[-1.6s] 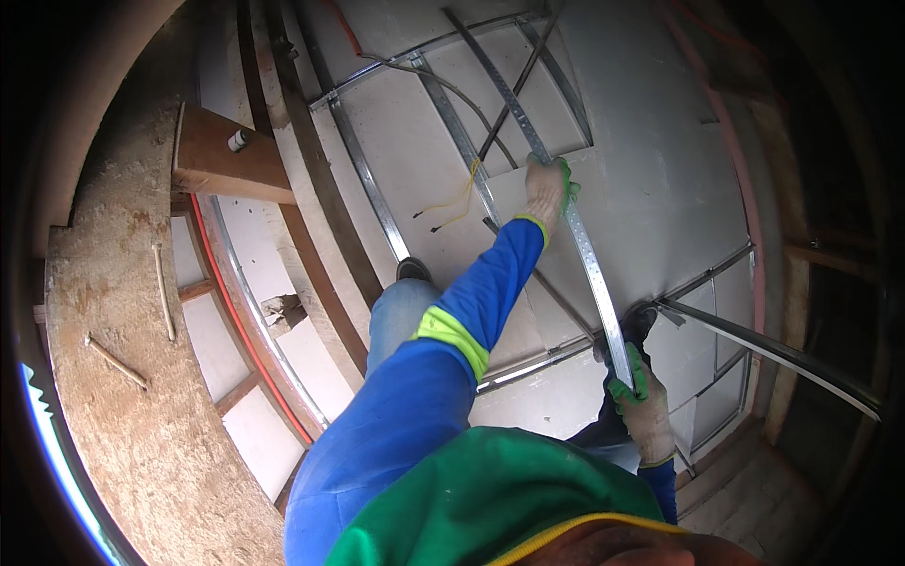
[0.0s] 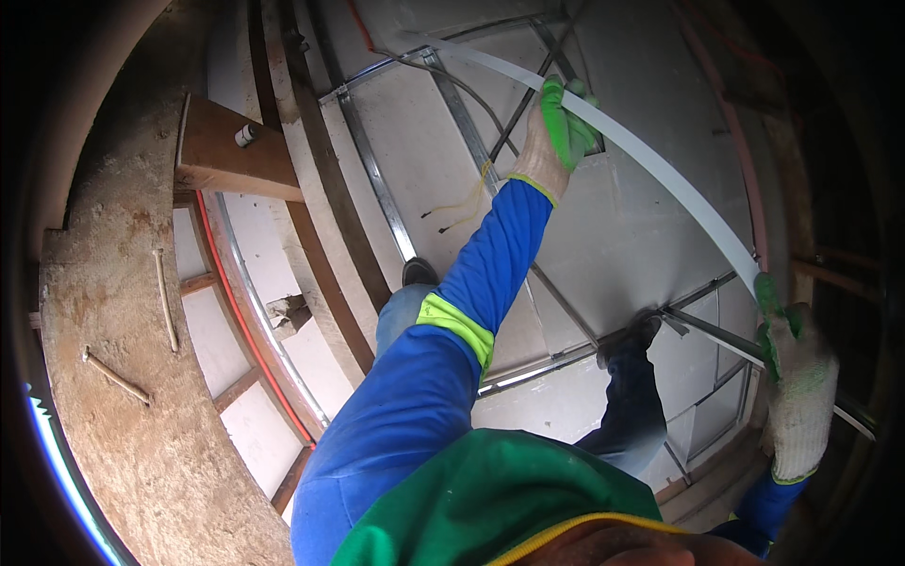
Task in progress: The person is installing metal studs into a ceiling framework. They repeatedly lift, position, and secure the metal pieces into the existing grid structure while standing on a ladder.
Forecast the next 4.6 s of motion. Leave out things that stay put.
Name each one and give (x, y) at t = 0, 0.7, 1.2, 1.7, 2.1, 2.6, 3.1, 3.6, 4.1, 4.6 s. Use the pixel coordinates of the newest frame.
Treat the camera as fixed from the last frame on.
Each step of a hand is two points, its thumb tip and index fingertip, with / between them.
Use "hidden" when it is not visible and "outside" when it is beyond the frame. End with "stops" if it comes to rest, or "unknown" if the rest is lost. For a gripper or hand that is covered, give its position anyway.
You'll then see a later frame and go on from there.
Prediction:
long metal stud: (622, 139) (575, 173) (638, 59) (747, 93) (624, 153) (671, 145) (656, 185) (588, 69) (547, 37) (560, 18)
left hand: (555, 77)/(563, 79) (542, 117)/(530, 121) (564, 17)/(571, 19) (591, 11)/(600, 8) (580, 94)/(580, 95) (595, 79)/(604, 81) (644, 147)/(640, 141) (596, 87)/(589, 81) (552, 63)/(556, 68) (572, 31)/(578, 46)
right hand: (787, 349)/(775, 296) (669, 326)/(662, 287) (803, 171)/(796, 141) (815, 345)/(825, 286) (743, 342)/(752, 293) (806, 398)/(826, 354) (734, 447)/(753, 408) (583, 120)/(580, 124) (543, 86)/(540, 89) (552, 82)/(555, 72)

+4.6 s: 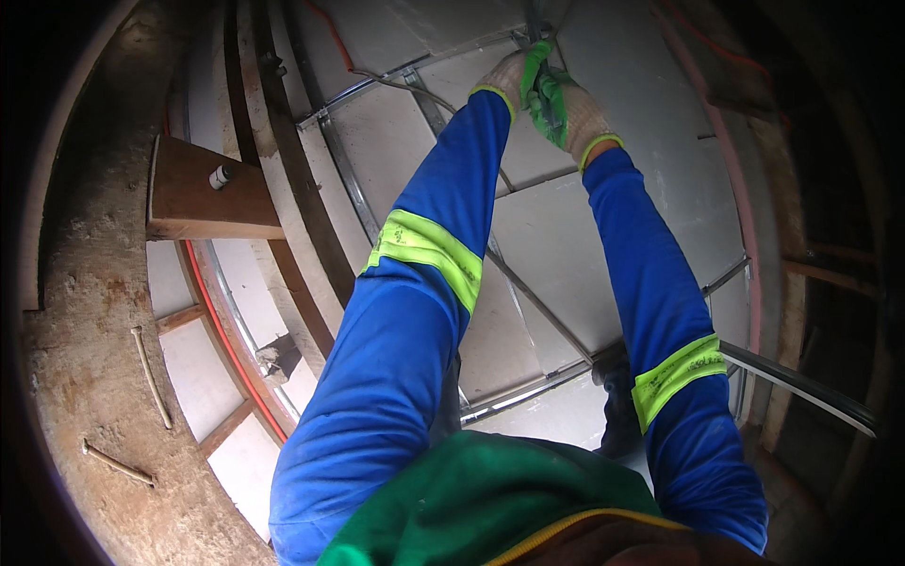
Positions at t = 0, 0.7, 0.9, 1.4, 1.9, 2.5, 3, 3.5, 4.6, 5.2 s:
long metal stud: (534, 31) (497, 103) (494, 97) (509, 35) (514, 55) (533, 226) (607, 275) (609, 251) (638, 285) (572, 191)
left hand: (548, 45)/(554, 60) (518, 133)/(507, 122) (515, 143)/(511, 135) (516, 70)/(515, 73) (516, 78)/(511, 83) (521, 146)/(518, 148) (608, 241)/(607, 233) (608, 203)/(605, 201) (646, 248)/(639, 244) (572, 147)/(565, 141)
right hand: (529, 100)/(531, 89) (525, 182)/(513, 168) (522, 192)/(513, 176) (502, 87)/(495, 92) (512, 114)/(499, 108) (568, 465)/(583, 432) (585, 497)/(596, 477) (610, 429)/(610, 411) (613, 463)/(624, 436) (582, 361)/(591, 328)

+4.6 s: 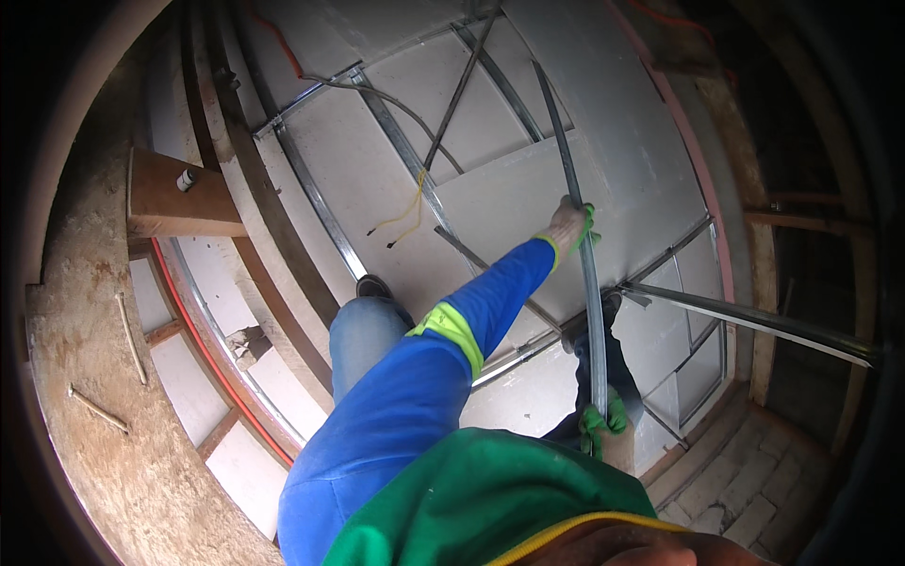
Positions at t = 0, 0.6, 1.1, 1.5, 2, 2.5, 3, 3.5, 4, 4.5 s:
long metal stud: (584, 241) (502, 157) (485, 190) (489, 215) (468, 213) (491, 134) (424, 97) (429, 90) (414, 167) (510, 84)
left hand: (592, 206)/(585, 204) (502, 118)/(495, 114) (478, 135)/(474, 135) (473, 154)/(475, 156) (454, 159)/(451, 160) (497, 109)/(495, 106) (443, 75)/(441, 78) (440, 73)/(441, 77) (400, 118)/(393, 124) (477, 54)/(483, 65)
right hand: (584, 417)/(592, 389) (532, 315)/(538, 283) (544, 406)/(558, 368) (559, 413)/(573, 376) (551, 409)/(563, 376) (495, 244)/(501, 223) (399, 141)/(401, 150) (413, 149)/(408, 151) (497, 291)/(499, 254) (648, 164)/(635, 136)

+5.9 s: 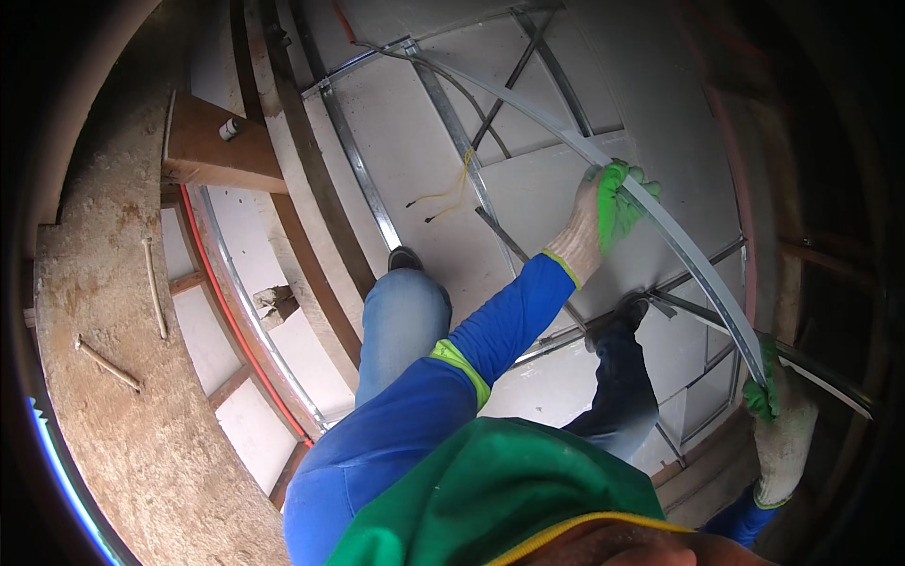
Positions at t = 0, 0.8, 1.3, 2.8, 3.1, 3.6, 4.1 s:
long metal stud: (629, 184) (536, 48) (490, 92) (475, 145) (509, 166) (569, 196) (545, 136)
gray drywall sheet: (417, 13) (417, 13) (417, 13) (400, 21) (399, 22) (426, 30) (426, 30)
left hand: (619, 164)/(621, 165) (550, 56)/(539, 52) (500, 95)/(497, 92) (439, 99)/(447, 104) (448, 101)/(456, 106) (564, 145)/(562, 152) (554, 97)/(544, 95)
right hand: (756, 390)/(771, 348) (506, 96)/(499, 99) (460, 175)/(462, 181) (603, 277)/(604, 229) (650, 347)/(660, 280) (633, 426)/(647, 383) (540, 239)/(537, 231)

